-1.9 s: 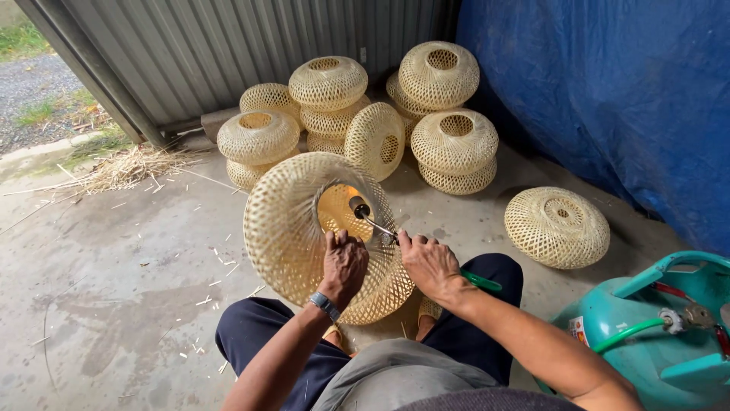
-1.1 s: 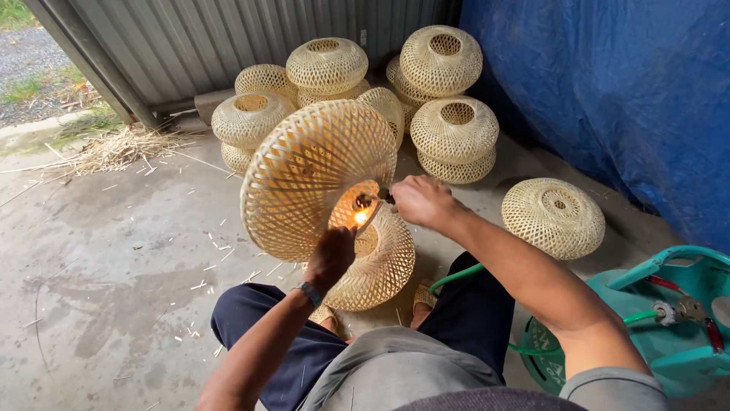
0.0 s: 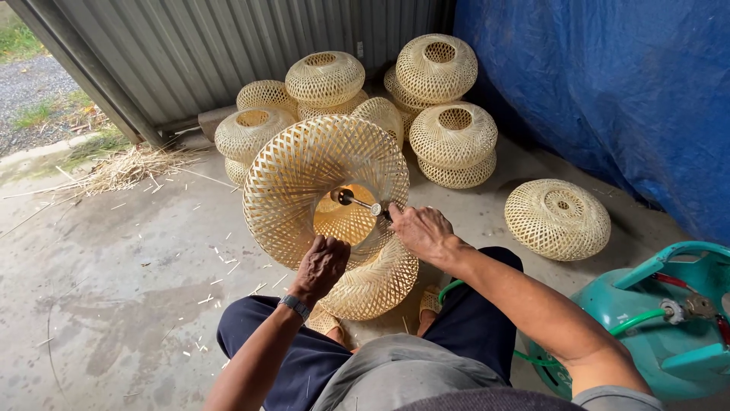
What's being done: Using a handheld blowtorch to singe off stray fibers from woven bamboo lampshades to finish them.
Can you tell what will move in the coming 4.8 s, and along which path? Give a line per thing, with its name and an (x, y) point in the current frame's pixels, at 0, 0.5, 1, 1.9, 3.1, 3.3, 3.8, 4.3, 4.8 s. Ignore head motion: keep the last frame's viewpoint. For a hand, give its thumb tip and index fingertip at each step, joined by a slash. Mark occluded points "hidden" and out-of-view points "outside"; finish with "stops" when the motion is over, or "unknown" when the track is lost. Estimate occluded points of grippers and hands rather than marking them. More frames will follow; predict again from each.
woven bamboo lampshade: (326, 194) (338, 194) (353, 193) (380, 209) (363, 222) (346, 233) (324, 235) (306, 221) (309, 206)
handheld blowtorch with green hose: (374, 208) (377, 211) (379, 233) (387, 223) (389, 219) (390, 219) (380, 214) (369, 222) (365, 219)
left hand: (341, 260)/(342, 247) (341, 259)/(341, 248) (342, 258)/(343, 245) (345, 265)/(350, 254) (363, 275)/(355, 246) (372, 275)/(365, 245) (377, 274)/(378, 246) (359, 269)/(358, 270) (352, 270)/(348, 267)
right hand: (395, 223)/(398, 212) (396, 227)/(402, 216) (395, 241)/(404, 236) (408, 243)/(406, 233) (411, 250)/(415, 227) (407, 242)/(412, 224) (403, 234)/(404, 217) (398, 223)/(399, 221) (390, 219)/(392, 223)

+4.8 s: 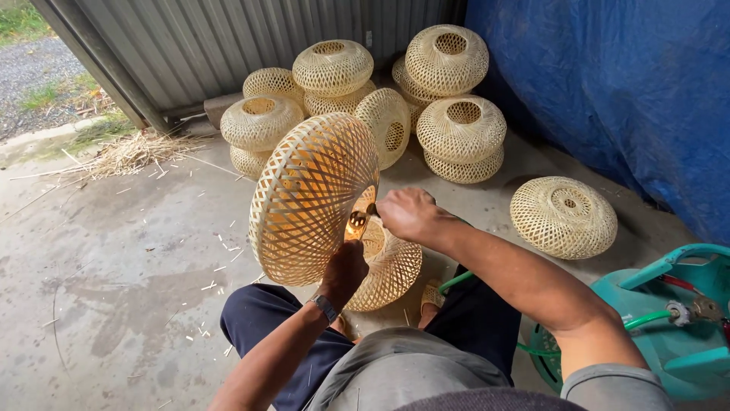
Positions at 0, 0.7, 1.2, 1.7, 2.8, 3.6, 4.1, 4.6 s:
woven bamboo lampshade: (314, 199) (315, 193) (321, 196) (331, 199) (357, 206) (334, 212) (308, 204) (314, 193)
handheld blowtorch with green hose: (370, 212) (375, 195) (369, 202) (375, 194) (404, 200) (387, 221) (440, 225) (456, 203)
left hand: (356, 264)/(352, 261) (351, 260)/(358, 247) (351, 263)/(365, 243) (357, 266)/(370, 246) (370, 272)/(388, 256) (359, 266)/(376, 246) (344, 254)/(354, 235) (336, 259)/(352, 238)
right hand: (395, 213)/(397, 218) (401, 212)/(405, 209) (386, 213)/(400, 215) (390, 211)/(394, 195) (414, 226)/(415, 197) (426, 248)/(420, 230) (474, 262)/(470, 244) (479, 244)/(477, 241)

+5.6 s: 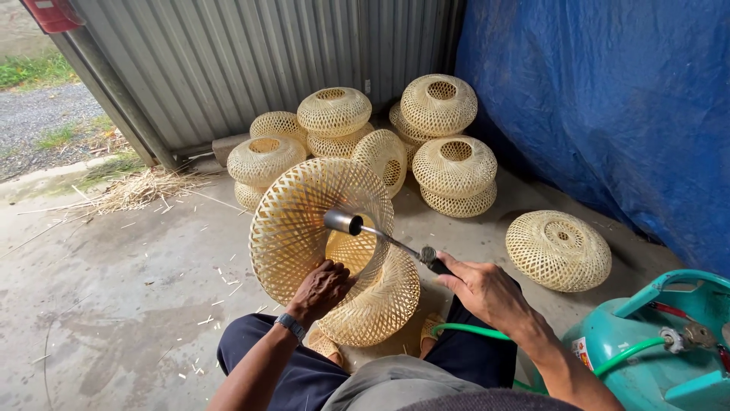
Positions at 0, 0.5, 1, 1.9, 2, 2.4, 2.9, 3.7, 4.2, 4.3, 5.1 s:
woven bamboo lampshade: (322, 232) (321, 227) (319, 221) (297, 212) (295, 212) (291, 218) (288, 238) (333, 245) (323, 253) (316, 249) (326, 247)
handheld blowtorch with green hose: (403, 245) (396, 197) (437, 182) (439, 186) (433, 193) (428, 201) (414, 223) (412, 235) (420, 227) (421, 235) (436, 254)
left hand: (349, 285)/(352, 278) (342, 286)/(338, 288) (332, 288)/(340, 277) (321, 279)/(337, 258) (322, 276)/(338, 253) (330, 269)/(324, 239) (322, 241)/(300, 232) (290, 222)/(304, 212) (302, 229)/(308, 229) (304, 226)/(310, 223) (304, 218)/(305, 223)
right hand: (442, 282)/(439, 251) (434, 228)/(433, 200) (471, 208)/(473, 188) (480, 209)/(476, 190) (474, 217)/(469, 196) (463, 224)/(462, 206) (445, 250)/(446, 227) (453, 268)/(450, 239) (451, 262)/(453, 236) (455, 268)/(452, 242) (473, 293)/(471, 264)

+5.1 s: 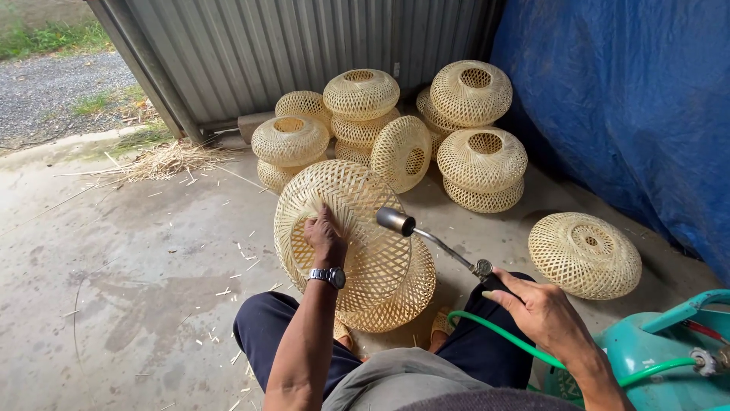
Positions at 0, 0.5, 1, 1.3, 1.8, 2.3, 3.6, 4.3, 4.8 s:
woven bamboo lampshade: (342, 236) (321, 217) (329, 246) (331, 233) (309, 217) (338, 228) (331, 231) (313, 220) (307, 226)
handheld blowtorch with green hose: (457, 255) (443, 262) (409, 232) (441, 235) (446, 256) (432, 244) (453, 244) (447, 251) (434, 265)
left hand: (322, 205)/(323, 211) (282, 197)/(283, 196) (309, 216)/(325, 208) (307, 205)/(318, 196) (307, 189)/(280, 197) (294, 200)/(309, 199) (333, 206)/(297, 210) (304, 197)/(289, 191) (277, 207)/(270, 206)
right hand: (493, 298)/(493, 268) (477, 305)/(477, 274) (440, 268)/(441, 239) (469, 275)/(472, 247) (479, 295)/(479, 266) (460, 284)/(463, 255) (481, 285)/(483, 266) (473, 287)/(475, 266) (462, 305)/(462, 278)

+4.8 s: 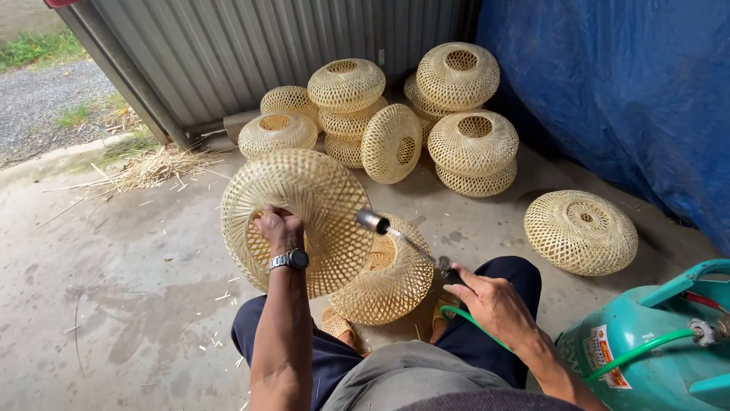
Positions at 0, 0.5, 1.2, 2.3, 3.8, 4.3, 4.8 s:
woven bamboo lampshade: (298, 223) (296, 189) (283, 182) (271, 169) (295, 170) (270, 199) (265, 174)
handheld blowtorch with green hose: (423, 252) (423, 264) (459, 254) (446, 245) (444, 250) (445, 240) (442, 241)
left hand: (265, 206)/(258, 205) (269, 196)/(265, 193) (239, 204)/(237, 189) (224, 202)/(240, 182) (239, 200)/(275, 185) (257, 202)/(251, 196) (223, 201)/(235, 184)
right hand: (453, 290)/(452, 263) (461, 299)/(459, 274) (498, 287)/(487, 272) (481, 282)/(471, 268) (481, 285)/(475, 263) (478, 278)/(473, 259) (476, 280)/(473, 256)

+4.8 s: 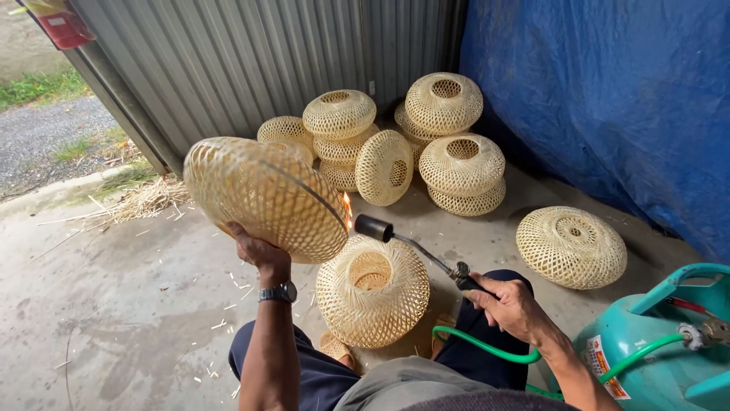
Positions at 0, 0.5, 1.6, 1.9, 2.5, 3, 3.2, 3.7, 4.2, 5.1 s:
woven bamboo lampshade: (266, 200) (267, 188) (291, 212) (289, 219) (276, 256) (268, 277) (269, 277) (264, 261) (255, 243) (284, 261)
handheld blowtorch with green hose: (437, 259) (433, 261) (427, 256) (428, 239) (443, 176) (454, 168) (461, 168) (471, 182) (461, 214) (411, 168)
left hand: (225, 225)/(237, 209) (218, 225)/(239, 202) (247, 231)/(260, 225) (245, 236)/(255, 238) (206, 254)/(222, 235) (204, 267)/(225, 250) (204, 273)/(226, 254) (212, 293)/(234, 270) (232, 294)/(251, 270) (251, 286)/(267, 265)
right hand: (471, 297)/(468, 274) (467, 297)/(463, 275) (465, 291)/(459, 271) (468, 273)/(459, 254) (490, 197)/(480, 183) (507, 183)/(496, 173) (516, 182)/(502, 171) (519, 195)/(512, 185) (504, 225)/(498, 213) (453, 185)/(442, 170)

